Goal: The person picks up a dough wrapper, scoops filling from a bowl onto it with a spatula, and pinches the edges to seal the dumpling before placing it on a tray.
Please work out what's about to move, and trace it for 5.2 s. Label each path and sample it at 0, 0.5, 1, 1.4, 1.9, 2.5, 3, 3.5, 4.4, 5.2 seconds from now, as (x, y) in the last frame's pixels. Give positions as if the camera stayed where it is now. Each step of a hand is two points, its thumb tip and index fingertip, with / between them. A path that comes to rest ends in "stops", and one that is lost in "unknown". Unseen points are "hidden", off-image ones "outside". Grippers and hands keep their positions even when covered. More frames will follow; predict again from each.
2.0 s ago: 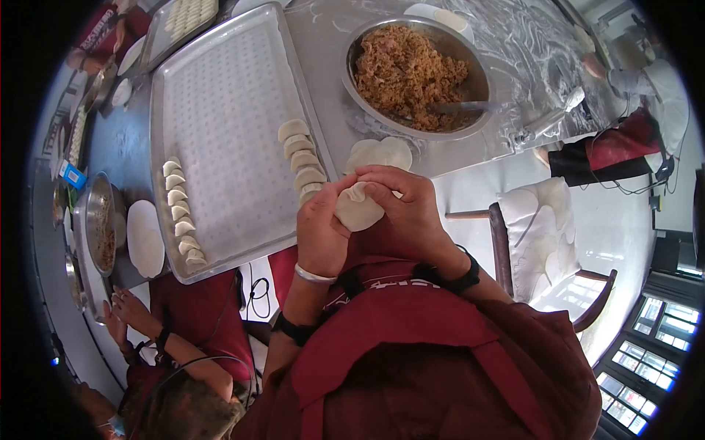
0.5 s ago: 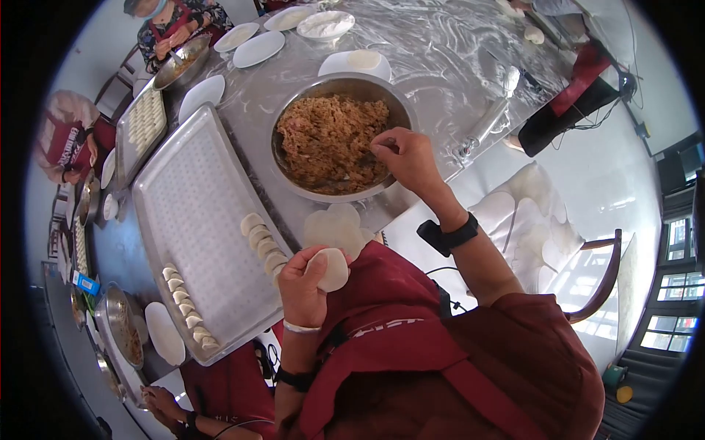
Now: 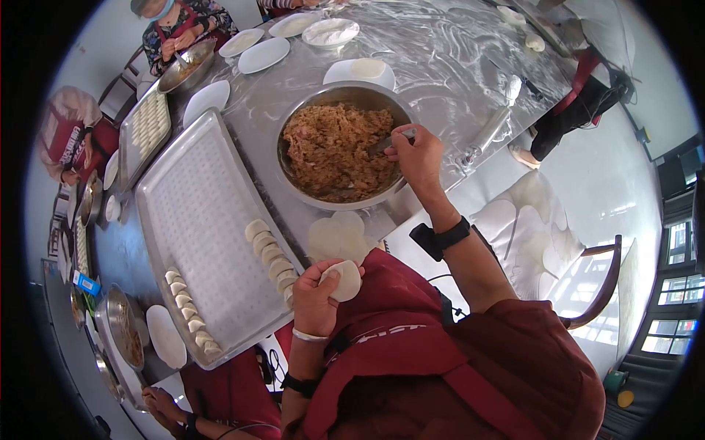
dumpling wrapper: (343, 280) (342, 282) (342, 281) (342, 280) (312, 252) (296, 215) (287, 226) (289, 240) (272, 244) (275, 247)
metal filling spatula: (390, 141) (389, 142) (394, 139) (388, 137) (387, 141) (323, 207) (322, 213) (323, 221) (278, 266) (285, 268)
left hand: (335, 269)/(344, 261) (335, 271)/(344, 262) (334, 270)/(345, 262) (336, 269)/(346, 261) (297, 246)/(310, 233) (257, 213)/(289, 194) (249, 225)/(278, 208) (249, 239)/(282, 217) (236, 248)/(266, 225) (241, 249)/(267, 228)
right hand: (396, 133)/(394, 134) (395, 133)/(395, 135) (402, 131)/(400, 132) (392, 128)/(390, 130) (404, 132)/(401, 133) (357, 201)/(352, 196) (364, 199)/(357, 193) (359, 194)/(350, 194) (325, 292)/(308, 285) (334, 281)/(317, 276)

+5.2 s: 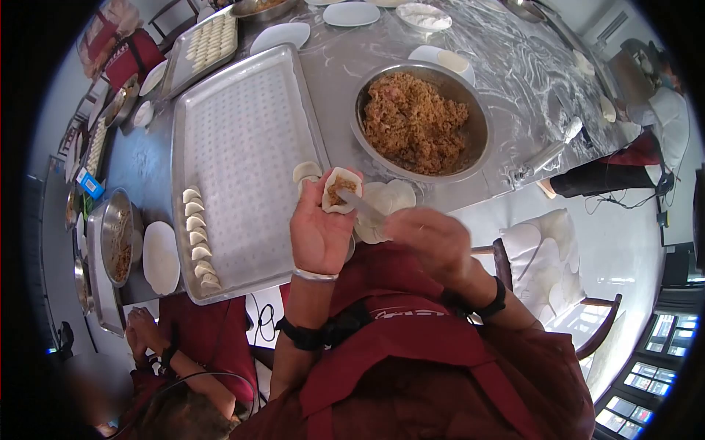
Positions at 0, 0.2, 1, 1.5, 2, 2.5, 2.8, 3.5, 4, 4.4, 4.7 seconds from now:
dumpling wrapper: (342, 190) (350, 194) (362, 199) (376, 204) (377, 208) (369, 207) (361, 196) (354, 202) (354, 209) (350, 214) (351, 217)
metal filling spatula: (367, 209) (396, 195) (468, 149) (471, 160) stops
left hand: (303, 180)/(338, 168) (309, 185)/(346, 170) (335, 191)/(357, 175) (353, 198)/(373, 183) (381, 221)/(384, 187) (370, 215)/(372, 188) (353, 207)/(349, 181) (350, 216)/(344, 184) (349, 219)/(347, 190) stops
right hand: (401, 241)/(391, 229) (431, 194)/(420, 187) (467, 147)/(472, 139) (402, 232)/(395, 220) (389, 213)/(394, 204) (379, 209)/(382, 198) (373, 203)/(377, 179) (368, 208)/(370, 195) (365, 215)/(363, 197) (367, 216)/(365, 201) (362, 222)/(362, 204)

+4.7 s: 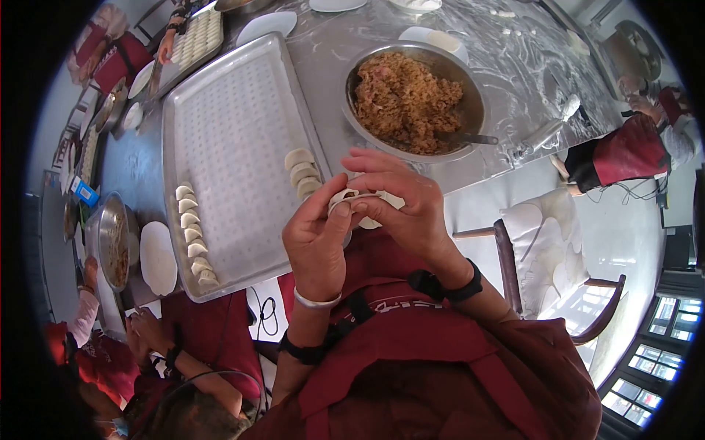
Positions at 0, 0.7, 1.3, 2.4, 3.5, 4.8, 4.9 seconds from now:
dumpling wrapper: (344, 200) (340, 207) (335, 195) (323, 225) (346, 256) (341, 276) (338, 272)
left hand: (341, 204)/(341, 176) (344, 206)/(342, 175) (337, 201)/(333, 171) (330, 225)/(328, 189) (351, 262)/(343, 225) (355, 277)/(344, 241) (334, 279)/(339, 240)
right hand: (356, 205)/(355, 186) (357, 208)/(353, 194) (348, 195)/(352, 182) (328, 232)/(330, 219) (337, 273)/(322, 248) (343, 287)/(329, 261) (342, 284)/(327, 256)

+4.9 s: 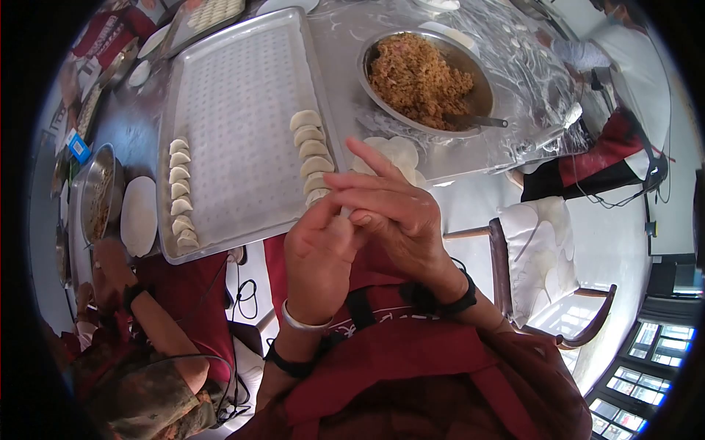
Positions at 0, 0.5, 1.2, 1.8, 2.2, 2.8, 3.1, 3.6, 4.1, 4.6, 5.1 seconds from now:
dumpling wrapper: (346, 213) (347, 197) (340, 185) (343, 198) (342, 203) (343, 228) (342, 229) (342, 204) (343, 215) (347, 221) (355, 234)
left hand: (341, 220)/(349, 181) (321, 199)/(338, 166) (317, 191)/(333, 151) (323, 196)/(343, 159) (308, 197)/(345, 169) (303, 200)/(351, 183) (320, 205)/(354, 177) (346, 211)/(345, 178) (343, 216)/(347, 190) (349, 218)/(352, 194) (352, 222)/(355, 201)
right hand: (349, 228)/(337, 192) (336, 207)/(331, 160) (345, 187)/(348, 161) (349, 193)/(348, 175) (344, 206)/(343, 188) (346, 227)/(342, 213) (344, 218)/(341, 206) (344, 203)/(347, 189) (341, 208)/(343, 195) (337, 216)/(340, 197) (337, 228)/(336, 206)

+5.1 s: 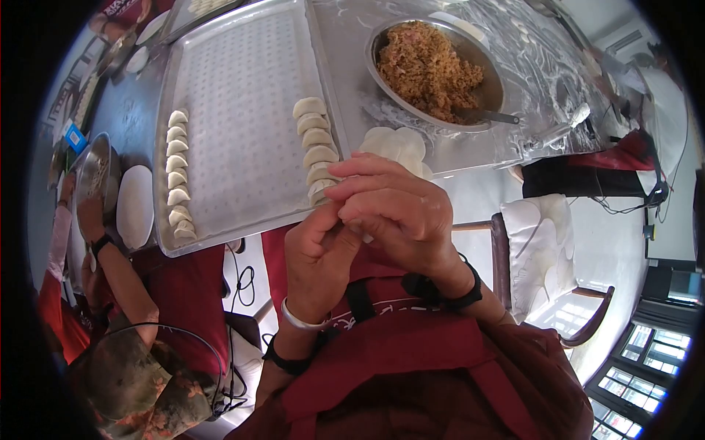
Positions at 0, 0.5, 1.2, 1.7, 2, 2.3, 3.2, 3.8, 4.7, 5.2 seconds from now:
dumpling wrapper: (363, 233) (342, 215) (343, 218) (350, 219) (353, 220) (371, 227) (364, 215) (353, 220) (358, 212) (359, 210)
left hand: (360, 220)/(364, 197) (363, 236)/(347, 182) (309, 213)/(350, 181) (306, 208)/(345, 177) (314, 208)/(352, 178) (387, 238)/(377, 186) (376, 223)/(368, 183) (369, 219)/(358, 184) (362, 221)/(353, 180) (351, 217)/(348, 173)
right hand: (345, 226)/(345, 204) (351, 227)/(343, 200) (347, 222)/(339, 196) (341, 227)/(342, 192) (349, 232)/(347, 199) (379, 222)/(375, 200) (377, 219)/(379, 207) (365, 229)/(360, 204) (358, 230)/(353, 195) (352, 220)/(350, 189)

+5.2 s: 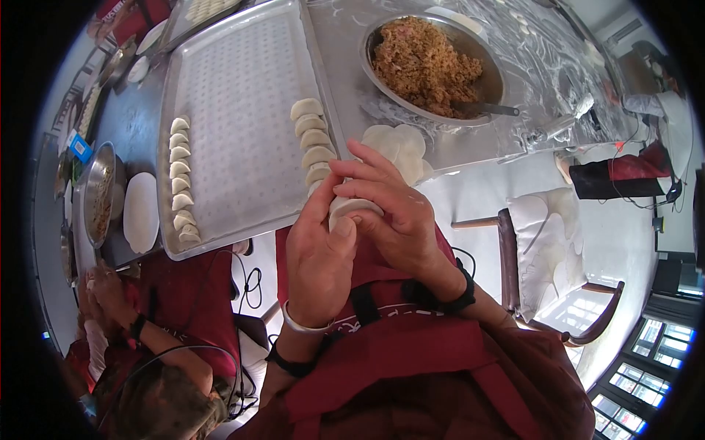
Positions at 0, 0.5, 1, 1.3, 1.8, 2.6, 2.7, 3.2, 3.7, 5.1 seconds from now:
dumpling wrapper: (351, 209) (349, 200) (340, 202) (342, 196) (342, 176) (297, 197) (297, 197) (300, 199) (304, 198) hidden
left hand: (341, 216)/(341, 172) (312, 211)/(345, 171) (306, 195)/(342, 167) (309, 186)/(343, 160) (314, 153)/(350, 138) (293, 200)/(300, 183) (293, 198)/(299, 182) (291, 199)/(296, 188) (313, 196)/(307, 188) (314, 196)/(309, 184)
right hand: (345, 219)/(342, 188) (346, 210)/(345, 177) (350, 204)/(350, 178) (343, 202)/(342, 175) (346, 171)/(342, 146) (405, 167)/(396, 154) (413, 166)/(403, 153) (441, 159)/(433, 151) (443, 168)/(435, 158) (422, 165)/(423, 155)

